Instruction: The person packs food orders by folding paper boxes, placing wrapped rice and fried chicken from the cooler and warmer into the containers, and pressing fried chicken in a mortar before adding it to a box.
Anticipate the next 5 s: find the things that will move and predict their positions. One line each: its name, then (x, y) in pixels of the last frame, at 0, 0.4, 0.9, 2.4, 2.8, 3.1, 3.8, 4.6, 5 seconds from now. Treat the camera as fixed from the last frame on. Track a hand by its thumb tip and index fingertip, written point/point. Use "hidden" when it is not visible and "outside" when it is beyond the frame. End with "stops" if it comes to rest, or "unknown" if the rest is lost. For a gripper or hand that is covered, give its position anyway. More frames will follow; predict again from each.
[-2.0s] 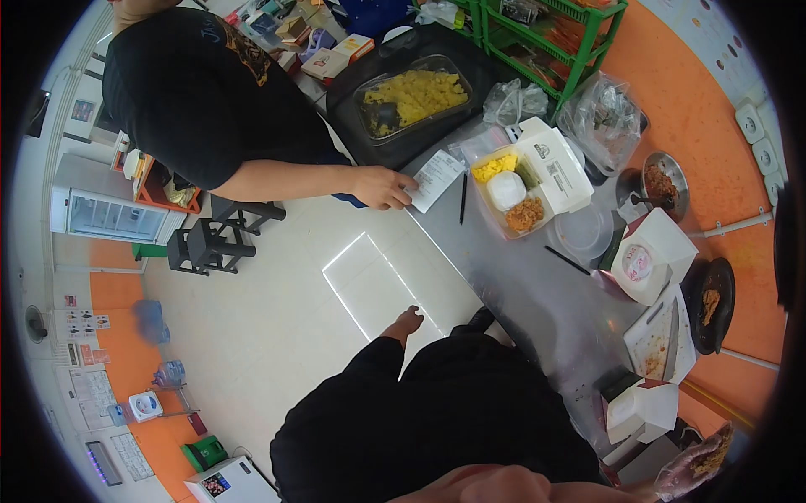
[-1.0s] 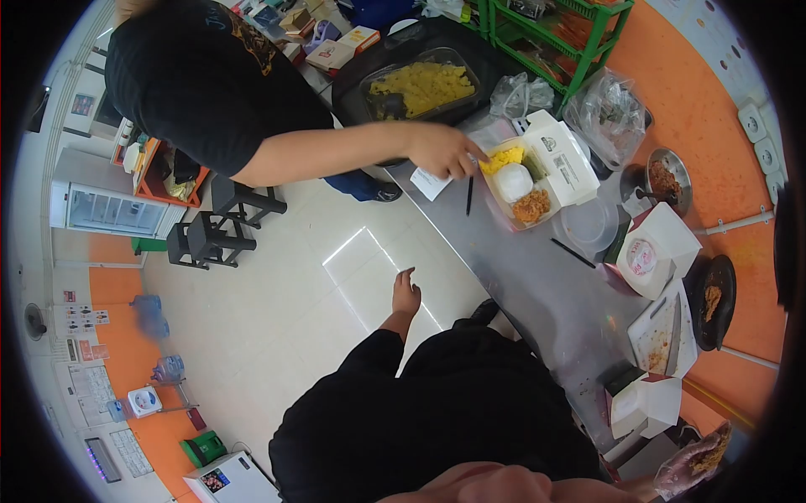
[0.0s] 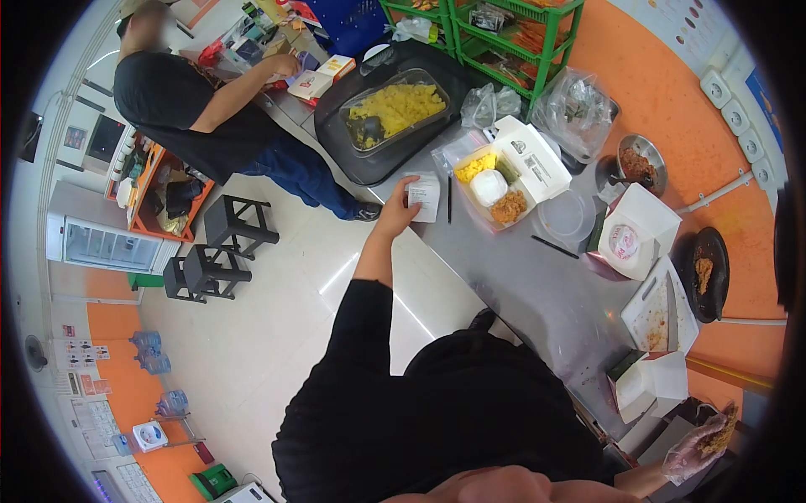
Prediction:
white paper receipt: (423, 196) (431, 183) (451, 194) (443, 202) (442, 206) (439, 208) (437, 200) (453, 195) (459, 197)
dark fried chicken piece: (720, 433) (719, 432) (716, 441) (710, 446) (707, 447) (706, 446) (703, 450) (711, 444) (712, 438)
left hand: (421, 207)/(419, 180) (440, 222)/(427, 167) (459, 247)/(447, 181) (449, 253)/(440, 187) (447, 255)/(439, 190) (445, 257)/(435, 191) (439, 246)/(428, 181) (453, 243)/(446, 175) (458, 243)/(452, 177)
right hand: (716, 442)/(730, 410) (716, 442)/(730, 410) (712, 448)/(726, 420) (708, 456)/(723, 421) (706, 457)/(722, 422) (703, 458)/(718, 421) (698, 462)/(717, 426) (708, 454)/(725, 418) (709, 449)/(724, 413)

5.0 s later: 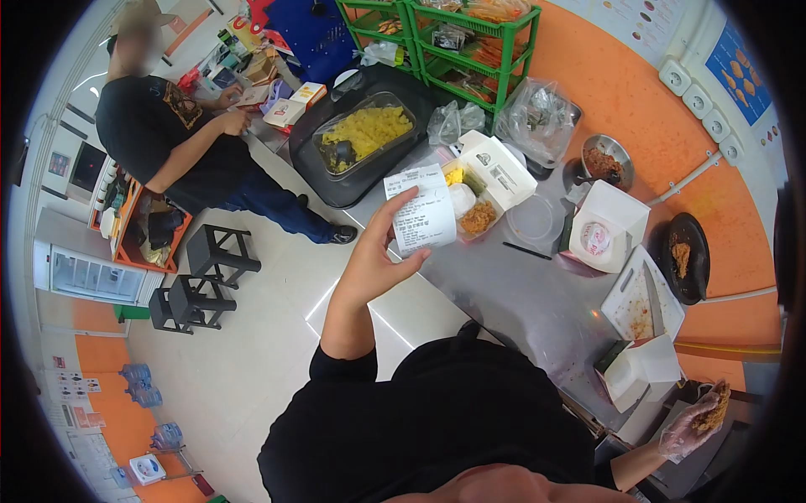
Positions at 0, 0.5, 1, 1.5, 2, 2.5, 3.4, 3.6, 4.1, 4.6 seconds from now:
white paper receipt: (422, 209) (404, 228) (434, 249) (423, 226) (424, 234) stops
dark fried chicken piece: (713, 410) (713, 413) (708, 418) (699, 433) (693, 439) (692, 427) (688, 283) stops
left hand: (426, 252)/(415, 191) (399, 226)/(401, 211) (427, 246)/(436, 235) (432, 229)/(434, 213) (421, 215)/(418, 197) (409, 223)/(404, 205) (525, 337)/(540, 316) (516, 348)/(527, 327) (545, 295)/(545, 275) (544, 295)/(545, 278)
right hand: (712, 420)/(721, 384) (711, 423)/(721, 387) (707, 428)/(718, 394) (700, 443)/(711, 410) (696, 450)/(706, 417) (694, 441)/(704, 410) (695, 284)/(697, 277) (700, 282)/(700, 277) (709, 258)/(708, 270) (706, 271)/(704, 284)

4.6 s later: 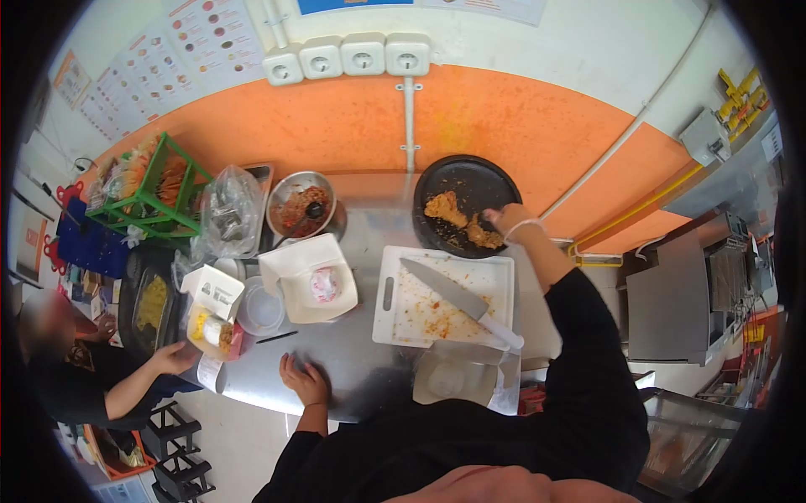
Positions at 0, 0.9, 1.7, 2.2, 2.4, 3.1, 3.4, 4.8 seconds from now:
dark fried chicken piece: (482, 233) (474, 226) (476, 224) (476, 224) (476, 224) (476, 224) (476, 224) (477, 213)
golden fried chicken piece: (445, 207) (445, 207) (447, 199) (458, 197) stops
black stone pestle: (494, 216) (486, 234) (452, 179) (468, 136) (473, 178) (485, 178) (453, 158) (506, 204)
right hand: (486, 208)/(505, 217) (484, 220)/(505, 222) (453, 169)/(471, 168) (464, 151)/(479, 149) (467, 171)/(481, 179) (470, 163)/(484, 186) (446, 166)/(468, 169) (476, 224)/(481, 199)

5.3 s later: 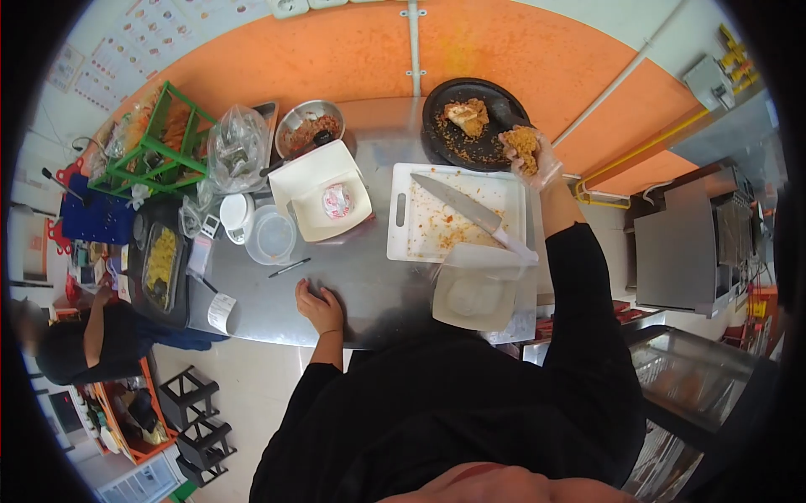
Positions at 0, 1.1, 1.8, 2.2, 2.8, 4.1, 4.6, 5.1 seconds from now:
dark fried chicken piece: (520, 148) (487, 304) stops
small white chicken chunk: hidden (514, 151) (502, 143) (514, 154) (502, 298) (511, 300) stops
right hand: (532, 128)/(518, 127) (488, 310)/(498, 283) (505, 151)/(502, 143) (535, 155)/(534, 148) (494, 298)/(495, 289) (476, 123)/(440, 106) (470, 132)/(444, 106) (467, 124)/(462, 94)

